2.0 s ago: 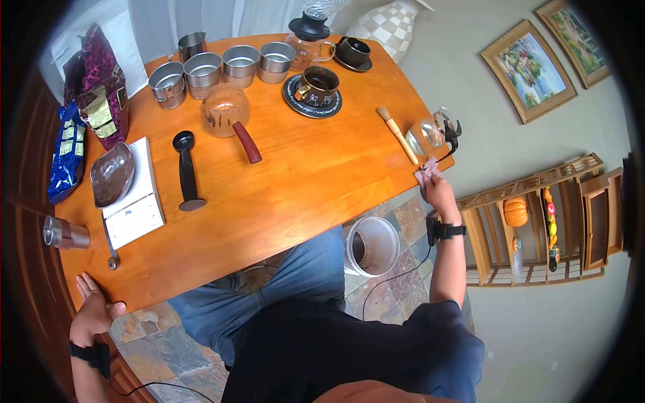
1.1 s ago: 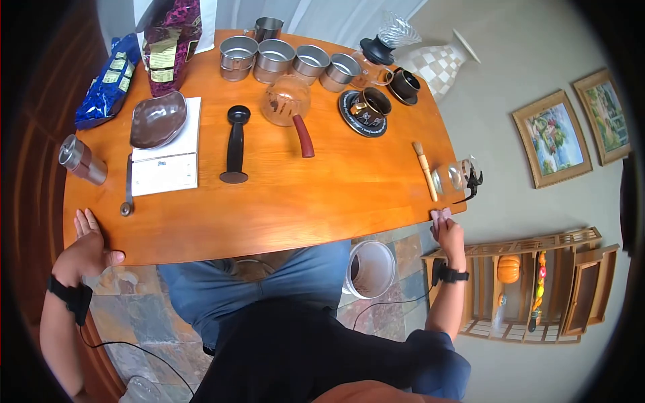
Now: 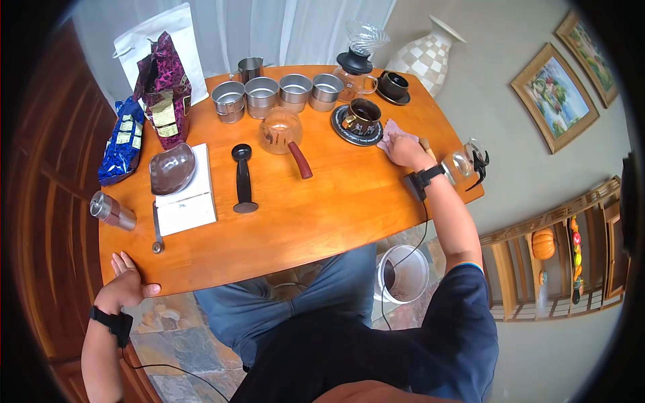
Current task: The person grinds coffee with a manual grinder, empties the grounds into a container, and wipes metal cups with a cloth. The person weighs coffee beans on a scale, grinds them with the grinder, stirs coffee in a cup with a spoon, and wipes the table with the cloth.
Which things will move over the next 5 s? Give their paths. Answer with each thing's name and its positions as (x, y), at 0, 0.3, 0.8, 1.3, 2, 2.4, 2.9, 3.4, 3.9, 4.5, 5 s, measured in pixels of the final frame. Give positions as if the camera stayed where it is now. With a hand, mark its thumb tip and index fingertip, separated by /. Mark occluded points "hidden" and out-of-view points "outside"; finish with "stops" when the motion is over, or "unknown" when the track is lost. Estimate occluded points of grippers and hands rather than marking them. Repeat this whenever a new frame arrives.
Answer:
pink cloth: (396, 138) (390, 167) (310, 220) (363, 194) (325, 219) (387, 182) (347, 209) (366, 181) (378, 200) (360, 199) (414, 176)
right hand: (384, 142)/(390, 138) (380, 176)/(388, 169) (314, 246)/(306, 221) (355, 216)/(354, 196) (329, 246)/(320, 224) (380, 197)/(382, 181) (365, 230)/(346, 218) (379, 200)/(364, 187) (391, 220)/(373, 209) (374, 221)/(360, 204) (410, 188)/(409, 176)

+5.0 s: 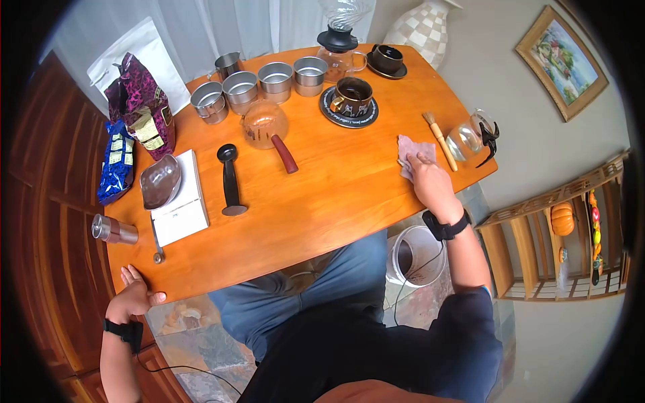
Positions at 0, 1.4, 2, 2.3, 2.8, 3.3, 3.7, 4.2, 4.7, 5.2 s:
pink cloth: (415, 156) (330, 188) (376, 195) (422, 173) (344, 163) (313, 157) (257, 239) (185, 281) (152, 295) (311, 224)
left hand: (168, 299)/(125, 267) (167, 299)/(126, 268) (168, 299)/(126, 268) (166, 299)/(126, 268) (167, 298)/(126, 267) (166, 299)/(127, 268) (166, 297)/(127, 268) (167, 296)/(128, 267) (145, 305)/(125, 267) (144, 302)/(124, 268)
right hand: (413, 170)/(411, 156) (343, 211)/(328, 191) (396, 218)/(377, 200) (429, 191)/(419, 175) (358, 180)/(346, 163) (324, 180)/(309, 161) (271, 264)/(256, 242) (200, 299)/(188, 285) (169, 310)/(163, 302) (322, 246)/(313, 231)

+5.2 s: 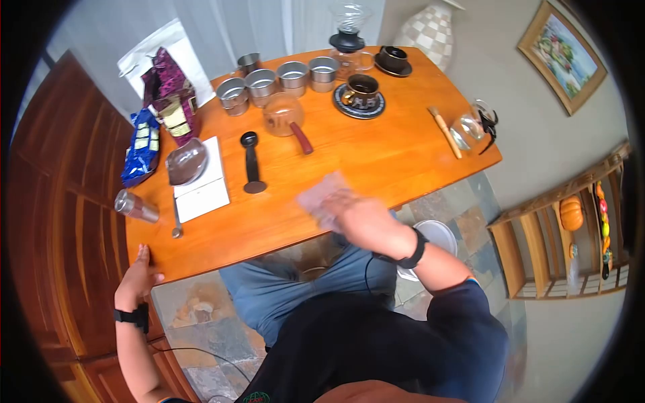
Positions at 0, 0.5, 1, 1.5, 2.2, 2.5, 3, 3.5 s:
pink cloth: (326, 198) (426, 136) (414, 153) (418, 136) (408, 158) (408, 153) (423, 137) (423, 135)
left hand: (159, 279)/(142, 246) (158, 279)/(142, 242) (157, 279)/(143, 242) (167, 274)/(149, 249) (212, 273)/(197, 254) (227, 267)/(217, 242) stops
right hand: (336, 219)/(327, 205) (421, 144)/(427, 148) (418, 165)/(415, 151) (412, 147)/(417, 139) (405, 175)/(407, 162) (407, 170)/(407, 156) (417, 145)/(422, 146) (412, 146)/(422, 144)

